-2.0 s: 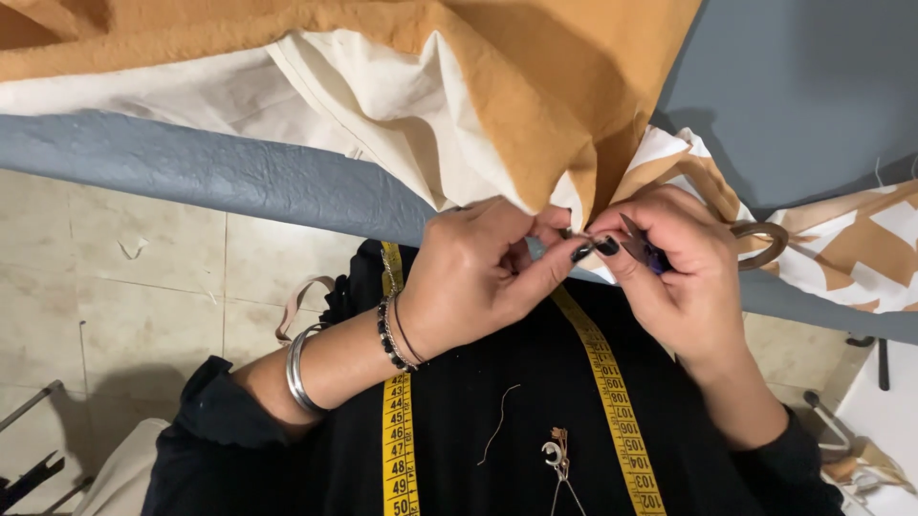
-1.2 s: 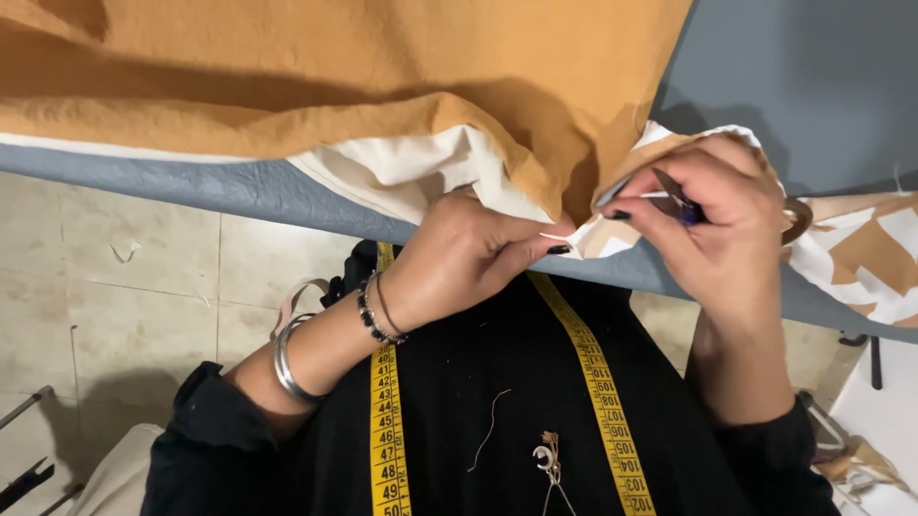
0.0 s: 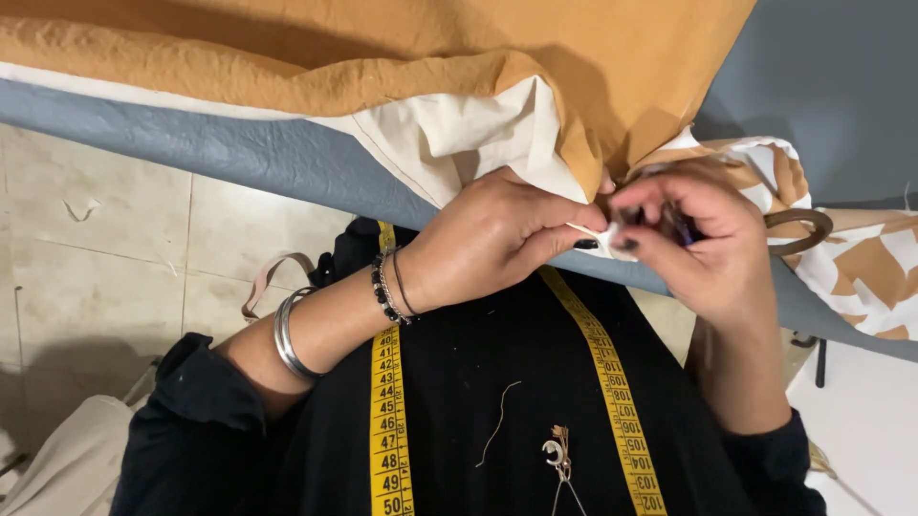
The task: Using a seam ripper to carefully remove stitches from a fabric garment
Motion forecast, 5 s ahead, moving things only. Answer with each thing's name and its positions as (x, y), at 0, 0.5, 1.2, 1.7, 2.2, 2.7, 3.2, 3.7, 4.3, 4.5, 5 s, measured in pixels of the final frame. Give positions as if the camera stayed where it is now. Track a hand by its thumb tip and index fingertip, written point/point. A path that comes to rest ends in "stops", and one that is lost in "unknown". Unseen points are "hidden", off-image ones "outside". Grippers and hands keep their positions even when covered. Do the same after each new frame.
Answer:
blue-handled thread snips: (684, 228) (685, 215) (693, 224) (696, 231) (639, 273) (637, 270) (636, 266) (632, 268) (632, 265) (632, 264) (630, 257)
left hand: (589, 239)/(606, 228) (588, 232)/(606, 219) (595, 228)/(613, 232) (593, 239)/(618, 232) (593, 237)/(577, 236) (586, 235)/(606, 229) (584, 238)/(610, 227) stops
right hand: (615, 227)/(621, 203) (628, 208)/(626, 203) (640, 217)/(635, 222) (656, 238)/(678, 189) (655, 265)/(618, 296) (643, 263)/(619, 291) (644, 257)/(620, 295) (638, 258)/(636, 305) (640, 258)/(629, 299) (639, 256)/(628, 297) (637, 250)/(633, 297)

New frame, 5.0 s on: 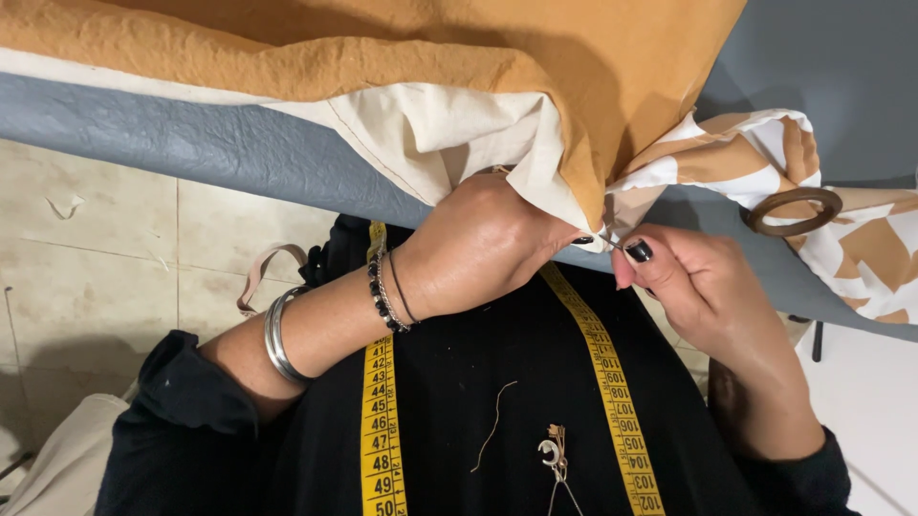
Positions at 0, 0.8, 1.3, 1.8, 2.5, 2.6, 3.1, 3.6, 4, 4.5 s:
orange and cream garment with chevron strap: (473, 79) (477, 78) (475, 60) (479, 61) (478, 59) (481, 59) (484, 60) (490, 61) stops
blue-handled thread snips: (625, 249) (665, 246) (675, 248) (679, 257) (667, 253) (670, 254) (672, 246) (676, 233) (680, 224) (678, 235)
left hand: (577, 230)/(611, 217) (554, 232)/(584, 219) (557, 207)/(571, 207) (601, 254)/(583, 235) (593, 242)/(596, 227) (588, 234)/(587, 221) (591, 227)/(604, 218) (587, 222)/(590, 228) (591, 211)/(602, 192) (606, 219)/(608, 216)
right hand: (634, 243)/(630, 291) (623, 251)/(615, 201) (621, 248)/(627, 235) (629, 246)/(619, 229) (625, 235)/(617, 229) (618, 237)/(616, 221) (623, 225)/(624, 218) (637, 211)/(637, 210) (641, 206)/(641, 204) (636, 215)/(635, 209)

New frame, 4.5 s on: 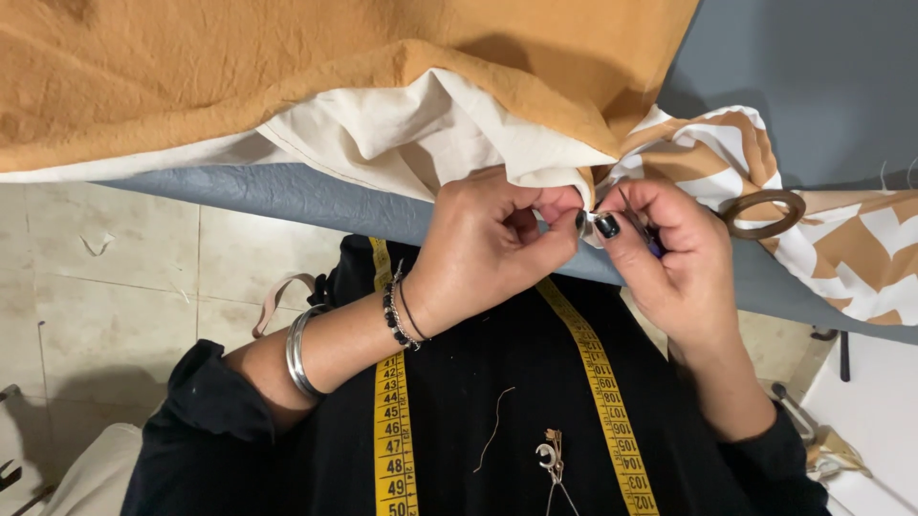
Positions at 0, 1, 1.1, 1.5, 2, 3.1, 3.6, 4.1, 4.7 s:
orange and cream garment with chevron strap: (466, 89) (460, 90) (459, 91) (459, 90) (460, 91) (453, 91) (453, 93) (452, 92) (449, 77)
blue-handled thread snips: (647, 235) (619, 242) (617, 238) (615, 228) (615, 227) (617, 228) (614, 226) (610, 225) (664, 230)
left hand: (575, 221)/(576, 219) (574, 213)/(580, 219) (573, 215)/(572, 230) (575, 215)/(565, 239) (572, 214)/(562, 230) (573, 215)/(553, 230) (573, 217)/(561, 228) (573, 216)/(556, 231) (564, 223)/(554, 233)
right hand: (606, 218)/(606, 213) (630, 251)/(596, 267) (629, 245)/(596, 266) (628, 234)/(596, 264) (623, 231)/(604, 266) (627, 232)/(604, 269) (622, 228)/(606, 268) (610, 227)/(619, 271) (623, 209)/(620, 198)

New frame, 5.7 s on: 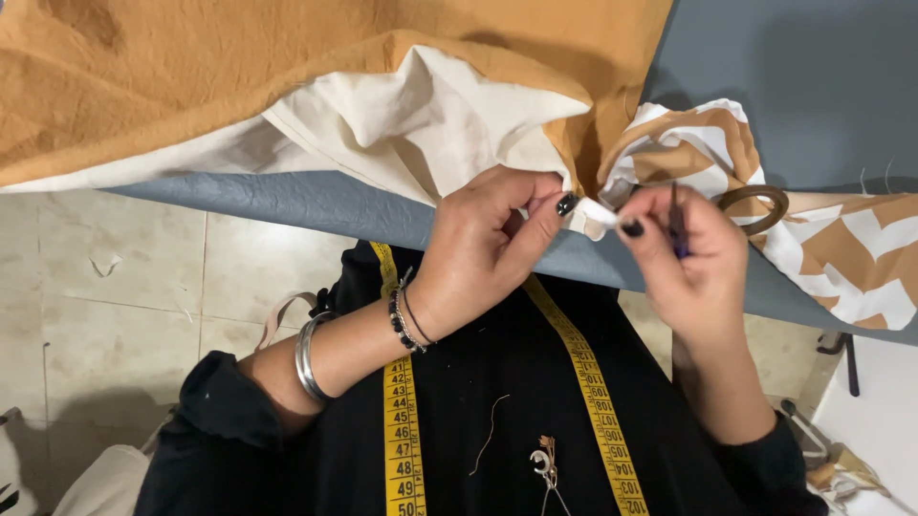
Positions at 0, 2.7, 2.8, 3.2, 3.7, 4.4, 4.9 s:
orange and cream garment with chevron strap: (452, 93) outside (576, 62) outside outside (593, 112) (588, 118)
blue-handled thread snips: (677, 229) (853, 235) (798, 291) (707, 407) (690, 34) (626, 248) (630, 224)
left hand: (563, 208)/(566, 204) outside outside (621, 359)/(646, 322) (391, 280)/(372, 290) (516, 198)/(520, 195) (522, 234)/(521, 241)
right hand: (627, 219)/(624, 222) (758, 258)/(799, 141) (713, 296)/(754, 188) (638, 402)/(630, 372) (689, 46)/(682, 7) (579, 232)/(593, 202) (593, 217)/(587, 221)

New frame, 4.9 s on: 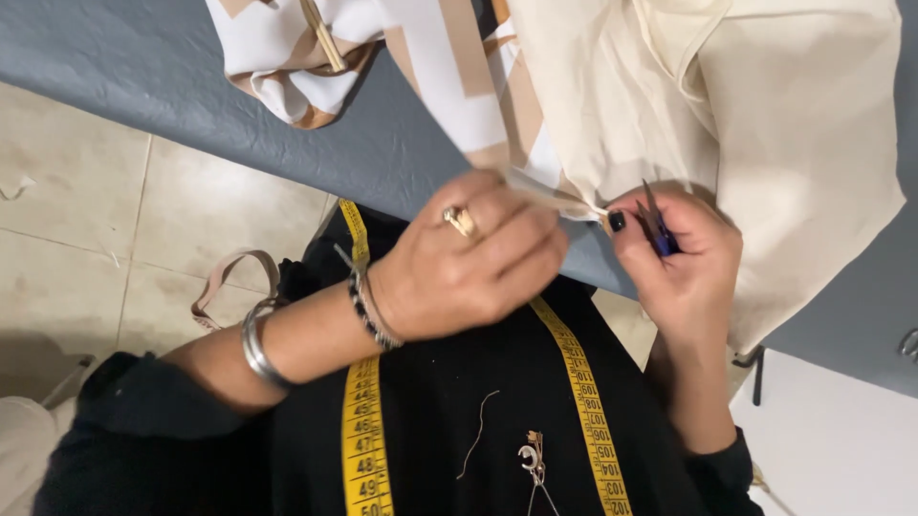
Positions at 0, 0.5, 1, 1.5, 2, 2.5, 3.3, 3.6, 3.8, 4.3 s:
orange and cream garment with chevron strap: (645, 115) (635, 121) (628, 131) (620, 130) (619, 128) (617, 127) (621, 123) stops
blue-handled thread snips: (657, 229) (658, 251) (681, 275) (609, 265) (618, 260) (618, 255) (612, 255) (625, 256) (672, 284) (694, 239)
left hand: (561, 225)/(560, 232) (586, 229)/(566, 259) (583, 243)/(577, 271) (584, 243)/(587, 271) (586, 242)/(588, 271) (587, 235)/(583, 264) (585, 236)/(578, 263) (582, 236)/(568, 258) (592, 240)/(570, 264) (581, 251)/(567, 269)
right hand: (620, 217)/(613, 220) (616, 232)/(614, 236) (673, 295)/(652, 254) (617, 280)/(608, 270) (631, 259)/(607, 283) (628, 253)/(603, 290) (624, 255)/(605, 294) (636, 260)/(615, 289) (619, 255)/(623, 234) (654, 223)/(648, 215)

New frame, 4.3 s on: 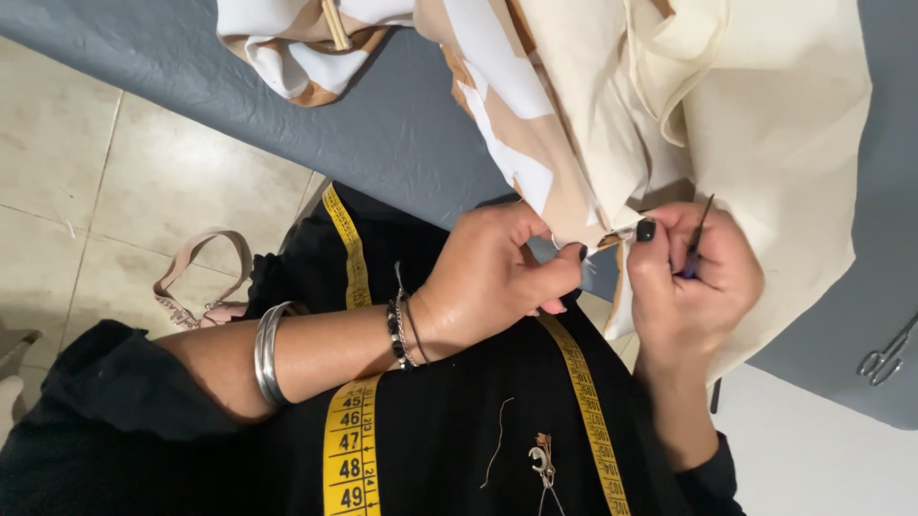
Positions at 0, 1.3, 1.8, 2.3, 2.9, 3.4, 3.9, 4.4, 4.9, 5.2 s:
orange and cream garment with chevron strap: (638, 122) (642, 132) (640, 134) (641, 132) (649, 122) (659, 125) (650, 122) (641, 120) (642, 140) (634, 136)
blue-handled thread snips: (694, 251) (614, 272) (610, 262) (600, 263) (643, 259) (708, 245) (657, 268) (668, 259) (819, 278) (768, 260)
left hand: (584, 255)/(567, 272) (588, 233)/(596, 278) (587, 232)/(589, 277) (588, 235)/(569, 284) (590, 250)/(584, 272) (562, 255)/(536, 289) (599, 267)/(536, 279) (562, 255)/(551, 241) (524, 266)/(527, 240) (516, 326)/(512, 287)
right hand: (656, 232)/(650, 224) (629, 281)/(614, 272) (630, 276)/(616, 267) (619, 266)/(605, 273) (616, 254)/(618, 230) (673, 203)/(678, 208) (629, 260)/(634, 241) (611, 229)/(622, 233) (791, 219)/(801, 227) (721, 220)/(735, 222)

